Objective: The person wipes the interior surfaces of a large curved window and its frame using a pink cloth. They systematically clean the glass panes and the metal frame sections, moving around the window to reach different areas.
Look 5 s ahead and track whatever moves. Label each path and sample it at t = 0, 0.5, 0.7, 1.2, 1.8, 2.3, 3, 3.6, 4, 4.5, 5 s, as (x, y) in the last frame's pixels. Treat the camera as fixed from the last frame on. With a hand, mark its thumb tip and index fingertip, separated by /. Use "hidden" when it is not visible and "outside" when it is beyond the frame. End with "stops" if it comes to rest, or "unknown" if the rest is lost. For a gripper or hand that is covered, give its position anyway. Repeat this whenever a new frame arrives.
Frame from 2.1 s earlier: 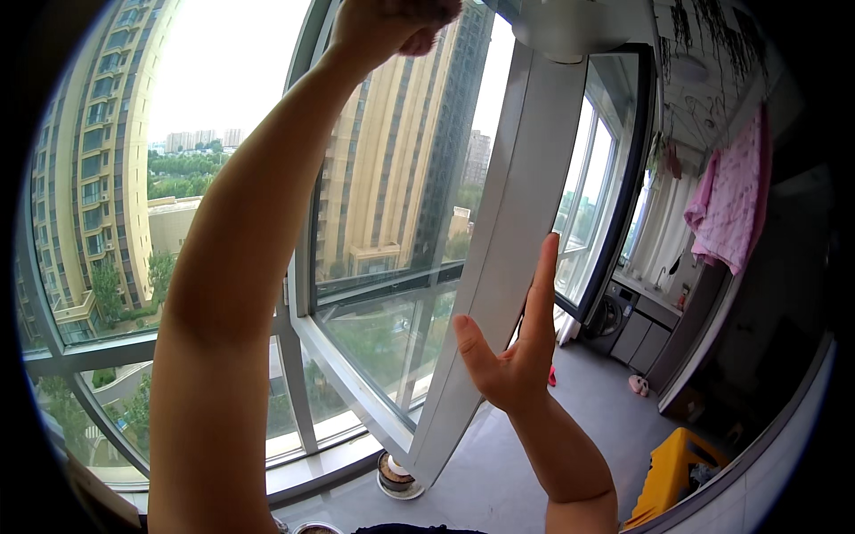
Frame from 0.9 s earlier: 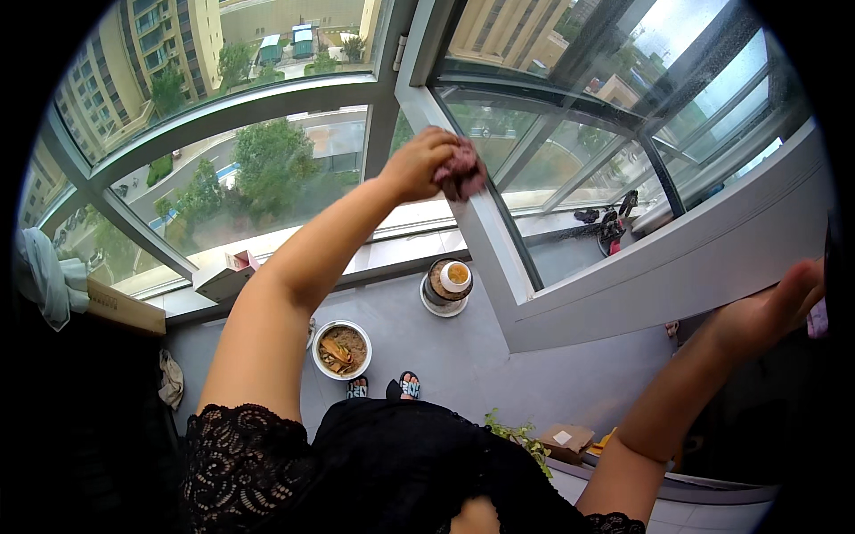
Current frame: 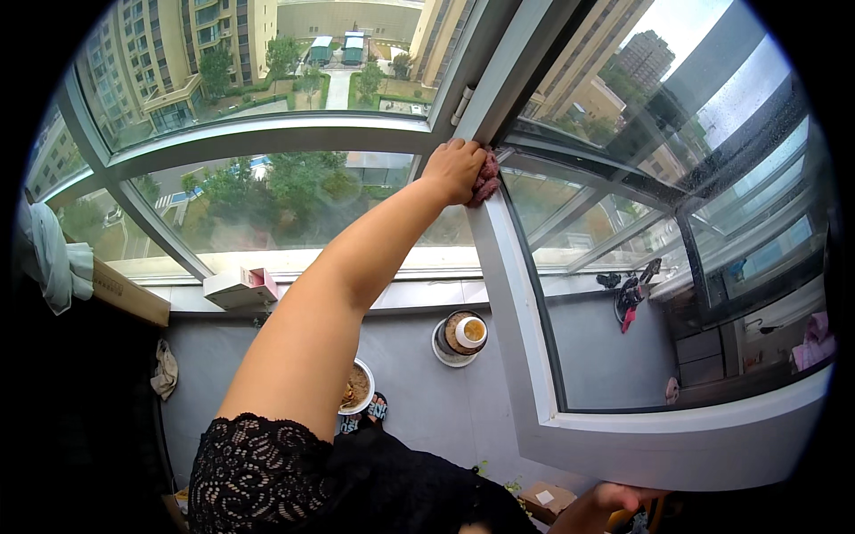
pink cloth: (485, 176) (498, 291) (481, 181) (236, 146) (182, 147) (132, 162) (119, 181) (74, 93) hidden hidden hidden
grey-framed hinged window sash: (661, 220) (641, 221) (655, 227) (622, 222) stops
left hand: (466, 187)/(480, 158) (473, 281)/(501, 263) (461, 193)/(478, 168) (232, 156)/(235, 130) (184, 159)/(181, 144) (141, 174)/(137, 158) (118, 182)/(112, 157) unknown
right hand: (611, 502)/(680, 478) (622, 494)/(682, 489) (594, 525)/outside (433, 389)/(512, 392) (280, 330)/(322, 293) (207, 331)/(236, 283) (118, 223)/(123, 197) (101, 170)/(105, 147) unknown

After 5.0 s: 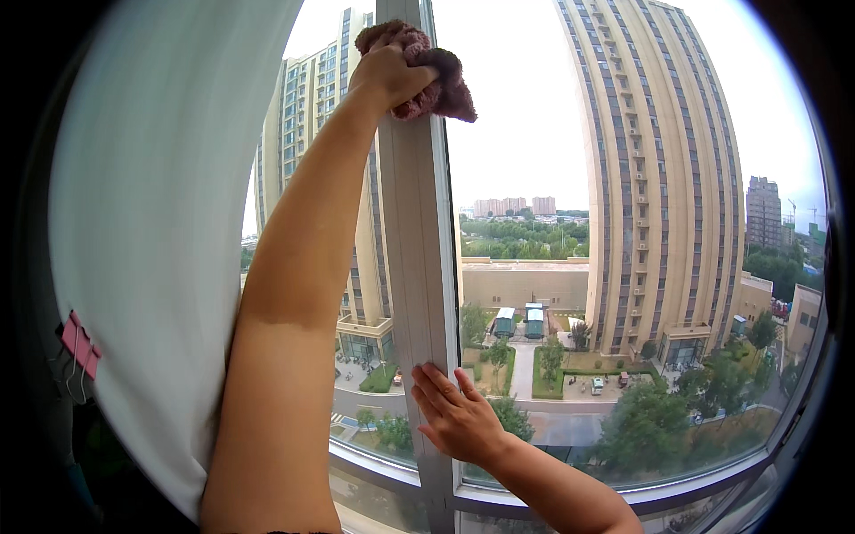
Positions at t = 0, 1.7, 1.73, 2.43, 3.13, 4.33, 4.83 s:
pink cloth: (419, 72) (419, 484) (418, 484) (613, 485) (642, 473) (465, 248) (669, 82)
left hand: (430, 77)/(401, 49) (420, 488)/(411, 470) (421, 490)/(415, 472) (487, 505)/(489, 493) (468, 478)/(470, 461) (438, 375)/(423, 343) (463, 379)/(449, 350)
right hand: (422, 428)/(416, 393) outside outside (609, 492)/(618, 475) (637, 473)/(650, 475) (465, 253)/(453, 233) (672, 88)/(664, 85)

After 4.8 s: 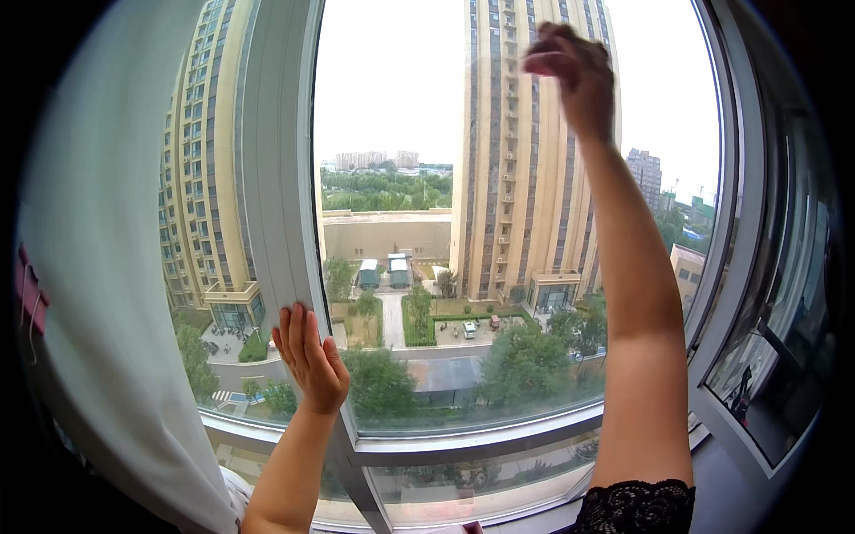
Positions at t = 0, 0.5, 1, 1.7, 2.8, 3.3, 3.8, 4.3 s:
pink cloth: (554, 53) (344, 129) (643, 87) (631, 135) (511, 152) (671, 230) (543, 90) (711, 219)
left hand: (326, 340)/(307, 312) (339, 343)/(327, 317) (339, 344)/(325, 317) (327, 340)/(307, 315) (316, 334)/(296, 309) (316, 336)/(291, 310) (333, 338)/(317, 309) (498, 358)/(506, 313)
right hand: (556, 60)/(547, 55) (333, 174)/(320, 153) (629, 58)/(642, 71) (615, 140)/(627, 123) (458, 179)/(492, 148) (659, 228)/(669, 213) (521, 116)/(524, 96) (702, 191)/(702, 191)

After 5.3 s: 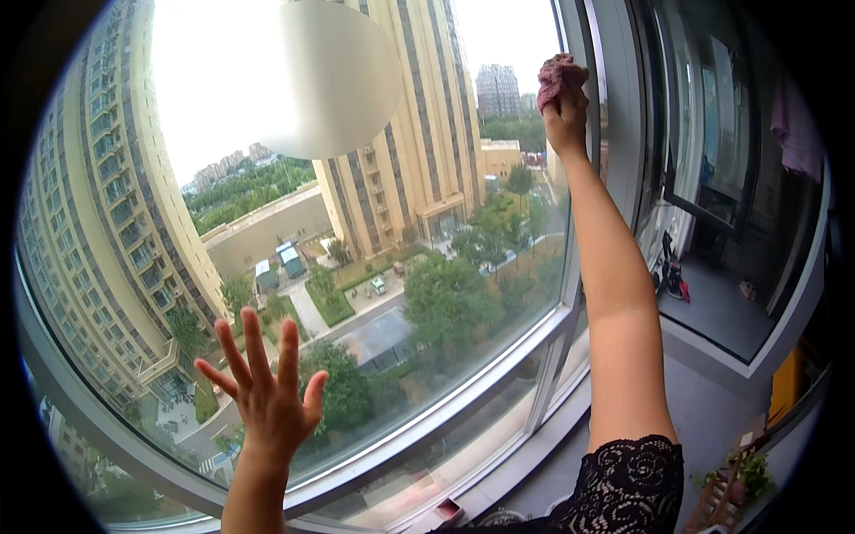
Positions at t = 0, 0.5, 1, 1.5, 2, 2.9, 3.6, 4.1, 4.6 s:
pink cloth: (561, 80) (366, 394) (464, 218) (570, 186) (458, 345) (402, 427) (333, 472) (427, 416) (294, 499)
left hand: (315, 372)/(289, 321) (309, 376)/(301, 328) (305, 431)/(292, 391) (319, 458)/(313, 425) (344, 495)/(340, 461) (359, 496)/(345, 464) (306, 529)/(278, 506) outside/(243, 521) (287, 530)/(251, 508)
right hand: (542, 93)/(544, 72) (373, 405)/(352, 397) (433, 239)/(438, 203) (545, 186)/(556, 167) (440, 370)/(449, 341) (403, 449)/(394, 438) (338, 496)/(326, 491) (435, 423)/(416, 411) (300, 523)/(282, 518)

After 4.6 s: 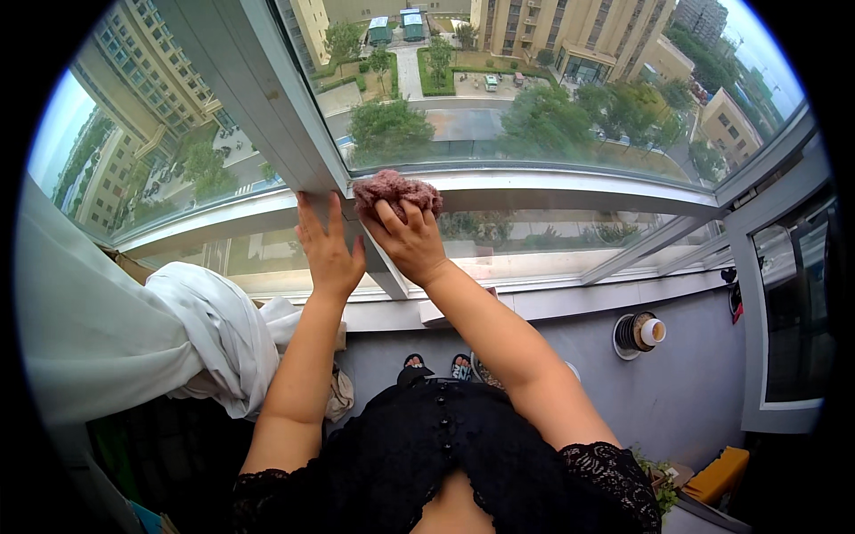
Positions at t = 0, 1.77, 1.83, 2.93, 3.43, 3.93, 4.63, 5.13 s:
pink cloth: (395, 195) (592, 211) (607, 213) (626, 230) (609, 223) (511, 222) (730, 243) (743, 364)
grey-framed hinged window sash: (795, 287) (795, 287) (795, 287) (795, 287) (795, 287) (795, 287) (820, 301) (819, 316)
left hand: (357, 237)/(334, 191) (577, 213)/(602, 206) (580, 212)/(606, 206) (576, 194)/(594, 197) (575, 199)/(593, 201) (573, 203)/(596, 201) (569, 204)/(595, 193) (561, 223)/(586, 183)
right hand: (383, 229)/(365, 215) (572, 210)/(594, 202) (604, 212)/(623, 207) (631, 222)/(638, 219) (613, 218)/(619, 216) (549, 202)/(546, 193) (714, 249)/(720, 238) (729, 358)/(736, 347)

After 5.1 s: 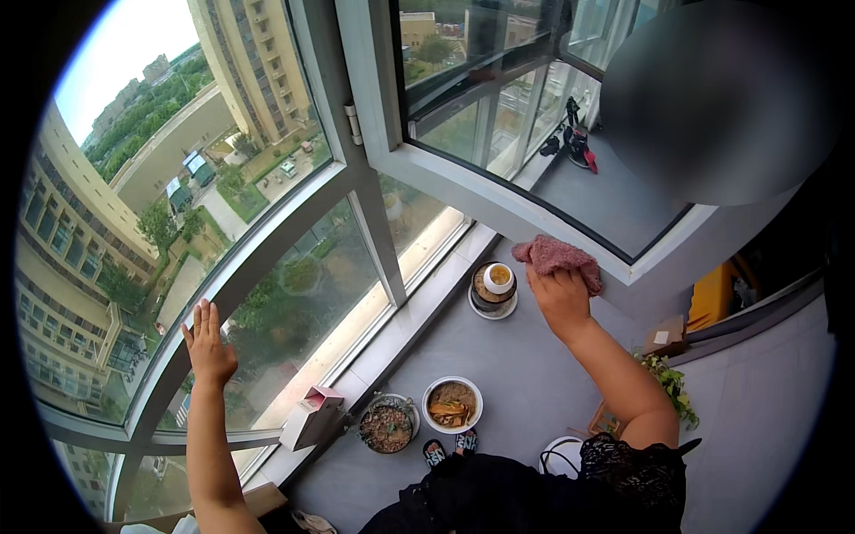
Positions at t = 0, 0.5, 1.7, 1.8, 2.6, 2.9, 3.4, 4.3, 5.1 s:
pink cloth: (558, 260) (580, 241) (660, 328) (683, 322) (612, 270) (584, 296) (597, 183) (499, 121) (508, 116)
grey-framed hinged window sash: (554, 87) (595, 111) (589, 88) (589, 88) (404, 124) (283, 166) (169, 357) (169, 357) hidden
left hand: (224, 348)/(210, 305) (230, 337)/(208, 293) (506, 346)/(503, 296) (512, 342)/(509, 292) (645, 322)/(620, 271) (626, 333)/(589, 309) (595, 443)/(535, 454) (492, 124)/(480, 119) (479, 137)/(471, 140)
right hand: (529, 274)/(525, 255) (552, 274)/(549, 257) (687, 313)/(695, 288) (703, 308)/(715, 285) (609, 250)/(593, 249) (572, 272)/(561, 271) (590, 168)/(579, 162) (501, 131)/(497, 127) (502, 123)/(506, 119)

